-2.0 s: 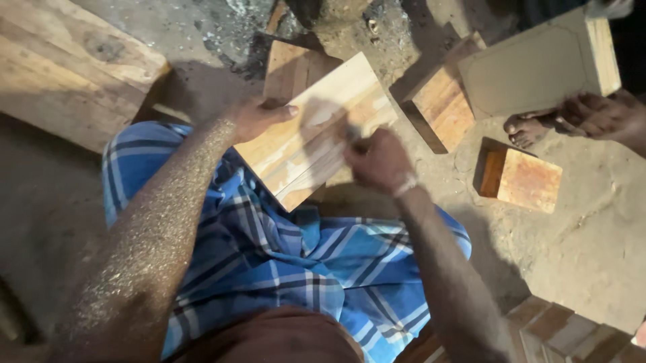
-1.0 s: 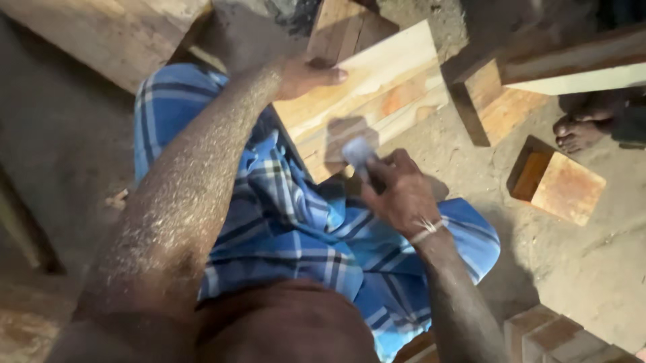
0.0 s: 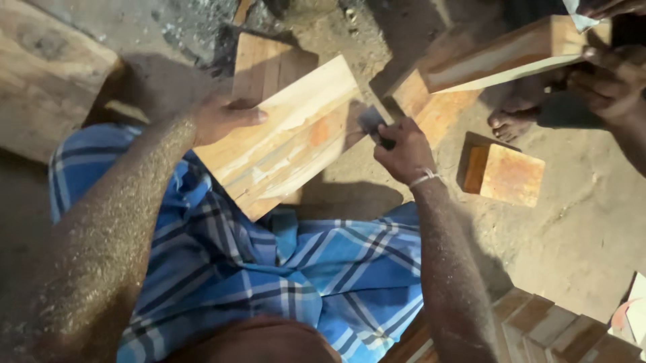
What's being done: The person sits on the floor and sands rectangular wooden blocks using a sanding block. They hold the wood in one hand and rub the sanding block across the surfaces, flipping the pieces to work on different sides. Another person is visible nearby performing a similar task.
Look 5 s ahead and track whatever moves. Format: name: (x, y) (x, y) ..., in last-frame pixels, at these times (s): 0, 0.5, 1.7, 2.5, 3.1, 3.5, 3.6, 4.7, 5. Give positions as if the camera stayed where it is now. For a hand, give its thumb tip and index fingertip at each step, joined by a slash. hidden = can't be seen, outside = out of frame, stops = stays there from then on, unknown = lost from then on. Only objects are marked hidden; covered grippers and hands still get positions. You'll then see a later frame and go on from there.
long wooden block with orange patch: (283, 136) (293, 128) (282, 124) (277, 117) (285, 123) (286, 122) (287, 122) (282, 118) (273, 123)
metal scraper blade: (374, 124) (251, 215) (362, 183) (345, 134) (329, 86) (309, 19) (311, 59) (340, 231) (363, 186)
left hand: (266, 118)/(260, 108) (267, 116)/(257, 106) (246, 122)/(247, 112) (307, 159)/(286, 110) (282, 123)/(267, 92) (282, 121)/(270, 90) (280, 120)/(271, 91) (311, 117)/(293, 44) (276, 140)/(305, 134)
right hand: (381, 143)/(384, 127) (256, 231)/(271, 211) (369, 187)/(358, 172) outside (319, 93)/(321, 65) (329, 65)/(316, 42) (336, 104)/(320, 80) (351, 269)/(349, 251) (357, 212)/(366, 180)

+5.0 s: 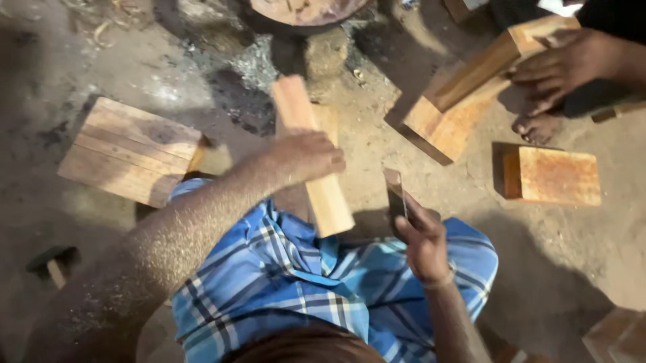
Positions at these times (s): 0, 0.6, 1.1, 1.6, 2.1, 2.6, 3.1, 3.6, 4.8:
long wooden block with orange patch: (312, 156) (316, 162) (319, 159) (325, 125) (334, 153) (330, 155) (325, 164) (328, 148) (337, 157)
metal scraper blade: (396, 196) (324, 84) (368, 241) (406, 226) (387, 93) (379, 220) (431, 199) (368, 78) (374, 89)
left hand: (316, 170)/(338, 160) (290, 191)/(297, 153) (302, 151)/(287, 114) (344, 161)/(311, 112) (360, 230)/(325, 175) (347, 226)/(326, 156) (312, 173)/(361, 149) (333, 207)/(341, 159) (340, 201)/(324, 188)
right hand: (395, 219)/(398, 190) (343, 104)/(332, 87) (382, 266)/(368, 250) (405, 252)/(408, 228) (382, 142)/(379, 116) (405, 261)/(385, 234) (435, 234)/(437, 200) (379, 120)/(370, 96) (388, 125)/(381, 106)

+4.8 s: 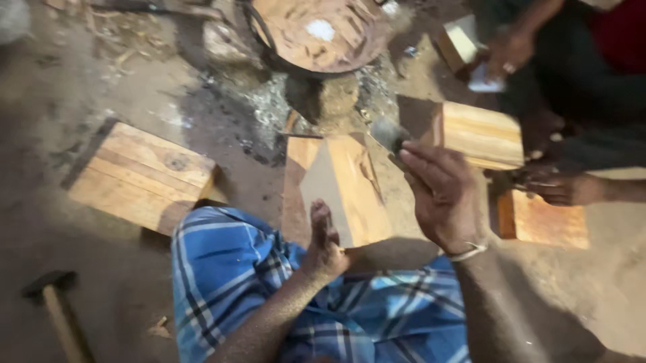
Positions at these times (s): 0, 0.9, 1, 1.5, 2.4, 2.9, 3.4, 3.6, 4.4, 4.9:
long wooden block with orange patch: (345, 192) (314, 191) (321, 194) (320, 192) (319, 183) (317, 177) (325, 201) (326, 201) (327, 193) (352, 193)
metal scraper blade: (391, 137) (360, 78) (340, 61) (355, 106) (369, 249) (418, 259) (339, 163) (347, 125) (371, 286) (410, 234)
left hand: (345, 233)/(333, 222) (331, 178)/(286, 143) (340, 181)/(308, 149) (312, 178)/(295, 159) (305, 170)/(292, 152) (333, 193)/(355, 154) (298, 210)/(311, 180) (300, 222)/(311, 182) (347, 147)/(311, 101) (375, 242)/(353, 219)
right hand: (401, 169)/(396, 153) (368, 88)/(367, 79) (342, 67)/(340, 62) (371, 126)/(364, 110) (393, 285)/(370, 257) (413, 284)/(419, 256) (349, 184)/(349, 163) (354, 151)/(348, 133) (384, 321)/(377, 304) (411, 265)/(414, 237)

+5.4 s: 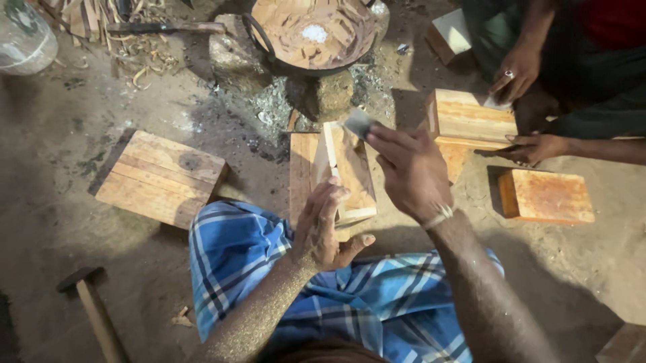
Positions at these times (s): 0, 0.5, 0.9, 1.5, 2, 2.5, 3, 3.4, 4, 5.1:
long wooden block with orange patch: (346, 173) (353, 173) (360, 181) (346, 165) (342, 162) (349, 161) (351, 161) (336, 137) (431, 239) outside
metal scraper blade: (360, 125) (392, 229) (428, 236) (379, 121) (393, 213) (373, 138) (377, 177) (413, 234) (489, 244) outside
left hand: (371, 240)/(341, 192) (354, 202)/(323, 151) (347, 189)/(365, 135) (352, 222)/(357, 181) (340, 223)/(346, 178) (353, 226)/(333, 170) (347, 222)/(333, 173) (306, 177)/(271, 140) (331, 244)/(330, 237) unknown
right hand: (383, 151)/(373, 133) (416, 270)/(402, 247) (438, 274)/(437, 249) (389, 154)/(384, 135) (428, 241)/(403, 216) (389, 174)/(385, 152) (421, 217)/(388, 189) (434, 272)/(427, 248) (456, 288)/(486, 243) outside

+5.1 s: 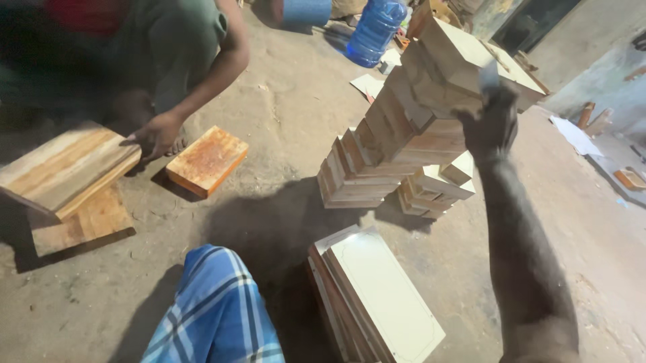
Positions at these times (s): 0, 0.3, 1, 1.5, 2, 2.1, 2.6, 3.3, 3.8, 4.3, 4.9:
metal scraper blade: (490, 79) (462, 69) hidden hidden (17, 350) (78, 327) (145, 314) outside outside outside outside
short striped wooden block with knot: (517, 69) (507, 67) (267, 225) outside hidden hidden outside outside outside outside outside
wide laminated wooden block: (466, 63) (460, 60) (248, 228) outside outside stops
right hand: (450, 116)/(490, 94) (454, 92)/(481, 68) unknown

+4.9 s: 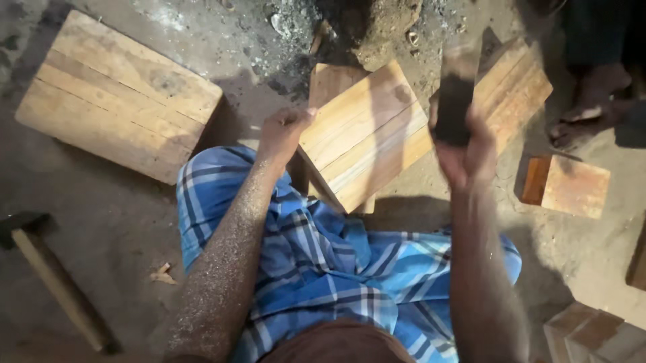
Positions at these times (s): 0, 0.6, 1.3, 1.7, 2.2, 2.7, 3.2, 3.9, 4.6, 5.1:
metal scraper blade: (456, 96) (360, 206) (396, 172) (429, 148) (449, 133) (379, 192) (407, 195) (355, 157) (414, 104) (429, 119)
left hand: (314, 116)/(309, 120) (325, 119)/(313, 117) (328, 123)/(307, 121) (325, 123)/(304, 123) (325, 123)/(302, 124) (330, 123)/(305, 122) (327, 134)/(305, 116) (320, 116)/(305, 129) (318, 118)/(298, 129) (316, 121)/(295, 133)
right hand: (470, 111)/(455, 91) (366, 241)/(367, 211) (403, 208)/(401, 187) (437, 182)/(435, 163) (442, 163)/(448, 147) (374, 224)/(381, 200) (404, 209)/(404, 189) (365, 177)/(365, 154) (420, 137)/(422, 118) (431, 139)/(437, 120)

